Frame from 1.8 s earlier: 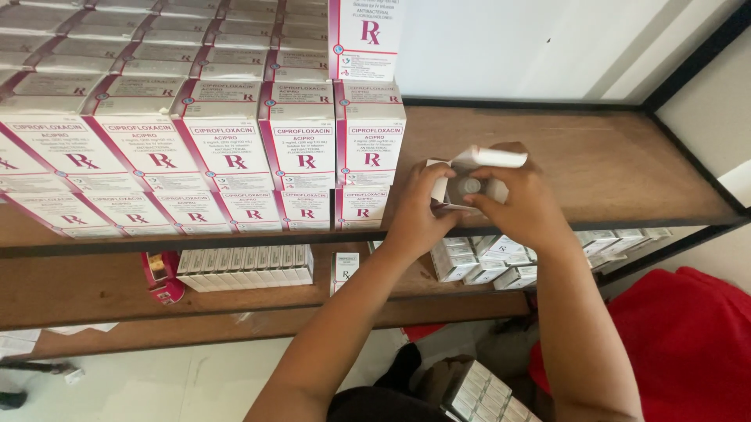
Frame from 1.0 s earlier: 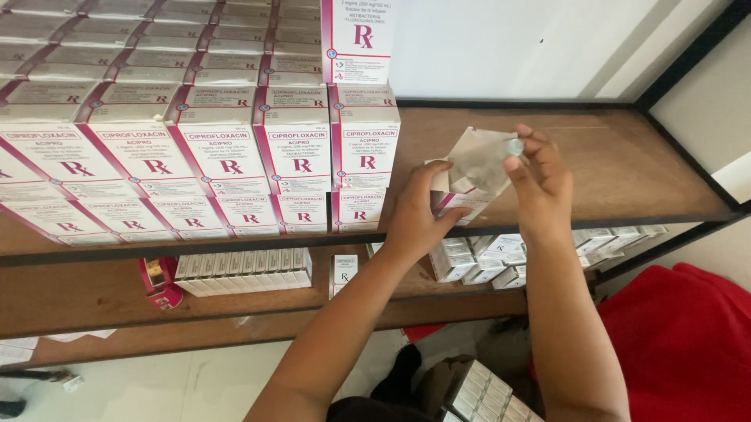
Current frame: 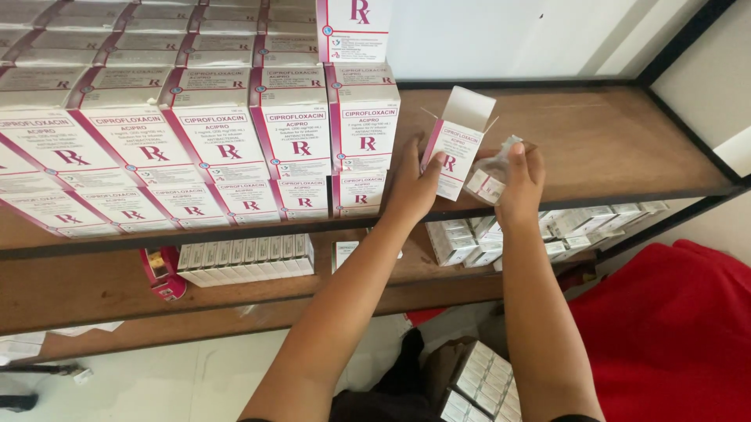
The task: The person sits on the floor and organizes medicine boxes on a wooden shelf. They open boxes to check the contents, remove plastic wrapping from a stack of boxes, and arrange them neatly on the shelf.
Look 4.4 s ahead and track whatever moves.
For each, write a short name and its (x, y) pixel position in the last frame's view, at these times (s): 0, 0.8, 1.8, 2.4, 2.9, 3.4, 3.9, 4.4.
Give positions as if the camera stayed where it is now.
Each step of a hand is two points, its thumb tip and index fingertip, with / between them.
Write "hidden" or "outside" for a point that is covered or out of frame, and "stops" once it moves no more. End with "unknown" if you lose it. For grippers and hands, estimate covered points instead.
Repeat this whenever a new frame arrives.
white and pink ciprofloxacin box: (453, 152) (453, 159) (466, 176) (462, 174) (455, 140) (445, 152) (450, 160) (460, 162)
clear plastic infusion bottle: (493, 176) (487, 178) hidden hidden (484, 179) (483, 179) (476, 186) (518, 202)
left hand: (443, 151)/(420, 130) (440, 163)/(425, 140) (472, 198)/(449, 168) (470, 196)/(444, 171) (452, 175)/(415, 130) (435, 154)/(414, 117) (432, 172)/(409, 123) (424, 184)/(430, 131)
right hand: (520, 143)/(512, 141) (507, 145)/(500, 148) (507, 147)/(499, 151) (507, 145)/(499, 149) (508, 146)/(500, 148) (503, 143)/(496, 147) (483, 156)/(486, 152) (560, 197)/(547, 193)

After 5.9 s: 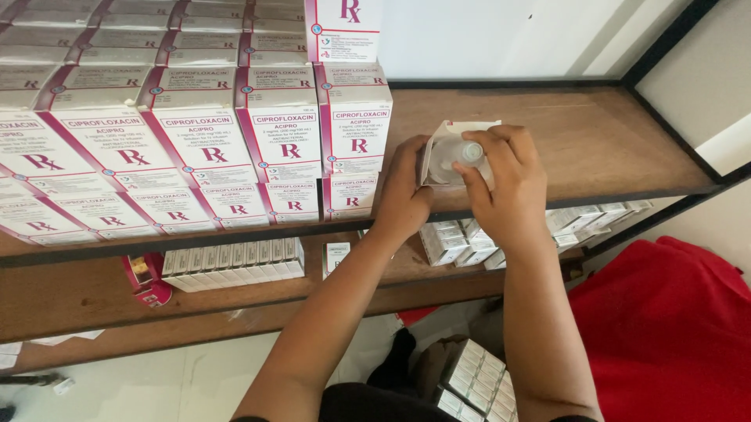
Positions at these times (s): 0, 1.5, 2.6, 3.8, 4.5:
left hand: (422, 187)/(425, 137) (433, 178)/(423, 128) (434, 164)/(428, 136) (425, 154)/(429, 142) (432, 154)/(419, 131)
right hand: (459, 162)/(469, 136) (464, 167)/(470, 137) (460, 156)/(472, 132) (459, 167)/(463, 160) (442, 190)/(468, 151)

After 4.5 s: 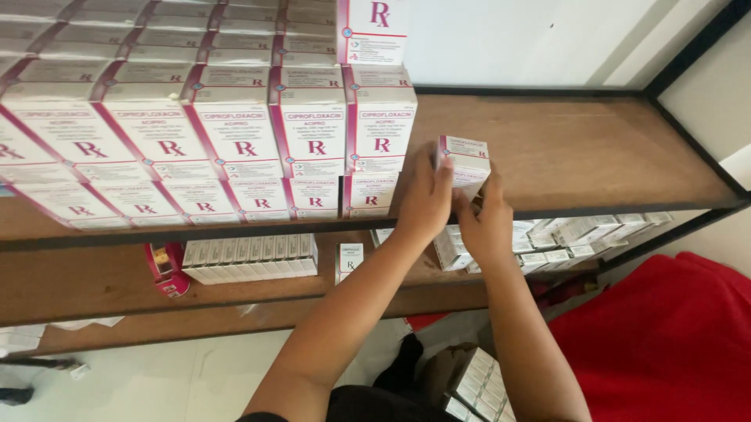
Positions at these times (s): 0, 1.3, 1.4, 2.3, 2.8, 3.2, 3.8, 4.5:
white and pink ciprofloxacin box: (462, 168) outside outside (404, 15) (386, 30) (395, 43) (399, 80) (405, 23)
left hand: (449, 159)/(436, 135) (380, 44)/outside (383, 46)/outside outside (355, 87)/(333, 25) (365, 79)/(347, 33) (373, 98)/(348, 56) (194, 89)/(152, 48)
right hand: (457, 194)/(485, 156) (407, 47)/outside (405, 53)/(411, 5) (407, 81)/(407, 44) (380, 124)/(411, 59) (385, 139)/(428, 82) (386, 122)/(422, 85) (387, 150)/(392, 142)

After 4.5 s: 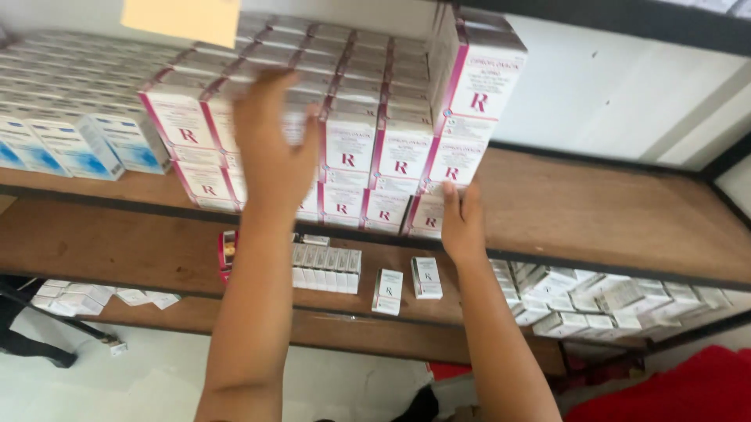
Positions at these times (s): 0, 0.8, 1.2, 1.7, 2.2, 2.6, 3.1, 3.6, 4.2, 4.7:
white and pink ciprofloxacin box: (481, 82) (481, 82) (481, 82) (481, 82) (488, 75) (483, 73) (455, 66) (477, 71) (468, 69) hidden
left hand: (315, 108)/(297, 76) (198, 146)/(169, 134) (187, 147)/(185, 144) (210, 140)/(153, 112) (499, 94)/(473, 12) (499, 94)/(451, 11) (481, 81)/(430, 35) (501, 99)/(440, 25) (463, 231)/(467, 202) (465, 317)/(469, 285)
right hand: (449, 184)/(453, 180) (450, 187)/(448, 180) (483, 160)/(479, 157) (477, 160)/(459, 159) (461, 175)/(453, 176) (435, 197)/(446, 191) (429, 195)/(443, 195) (431, 194)/(444, 193) (455, 318)/(470, 293) outside

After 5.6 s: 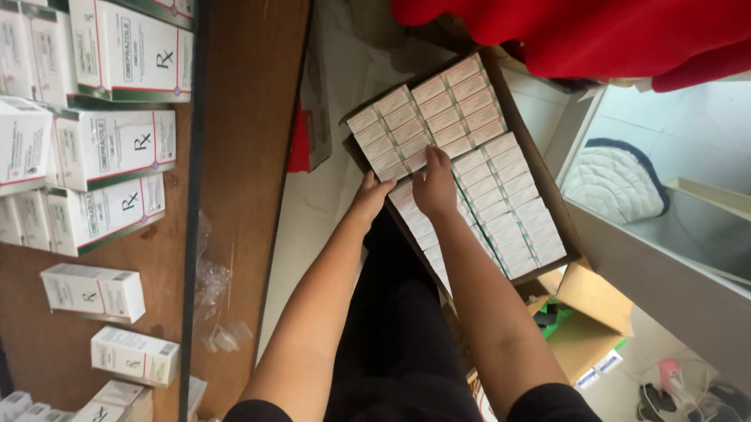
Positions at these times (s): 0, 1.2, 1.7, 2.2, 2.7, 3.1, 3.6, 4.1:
plastic-wrapped pack of white and green medicine boxes: (391, 132) (461, 206) (465, 217) (483, 217) (413, 244) hidden hidden hidden
left hand: (393, 179)/(385, 165) (438, 218)/(433, 180) (430, 222)/(428, 198) (452, 230)/(444, 208) (365, 259)/(380, 245) outside/(43, 316) outside outside
right hand: (418, 172)/(429, 144) (445, 241)/(449, 245) (451, 265)/(462, 264) (471, 296)/(486, 291) (464, 324)/(481, 301) outside/(353, 284) outside outside

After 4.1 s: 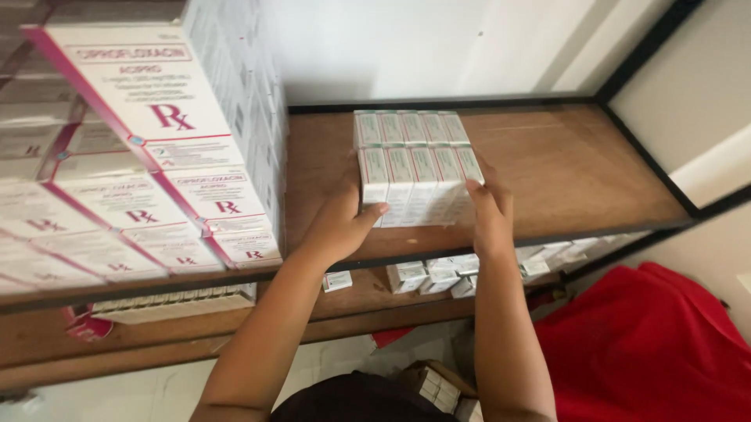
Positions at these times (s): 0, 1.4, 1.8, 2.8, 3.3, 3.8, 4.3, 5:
plastic-wrapped pack of white and green medicine boxes: (415, 164) (406, 139) (399, 135) (406, 133) (395, 138) (387, 137) (374, 133) (376, 131)
left hand: (386, 204)/(370, 157) (363, 186)/(342, 156) (396, 191)/(370, 128) (392, 148)/(388, 116) (332, 130)/(342, 114) (422, 188)/(427, 173) (409, 188)/(413, 187) (401, 198)/(397, 204)
right hand: (470, 184)/(468, 153) (456, 172)/(462, 148) (454, 166)/(462, 162) (462, 139)/(460, 136) (452, 172)/(451, 170) (449, 191)/(446, 188) (443, 197)/(432, 176) (428, 196)/(421, 190)

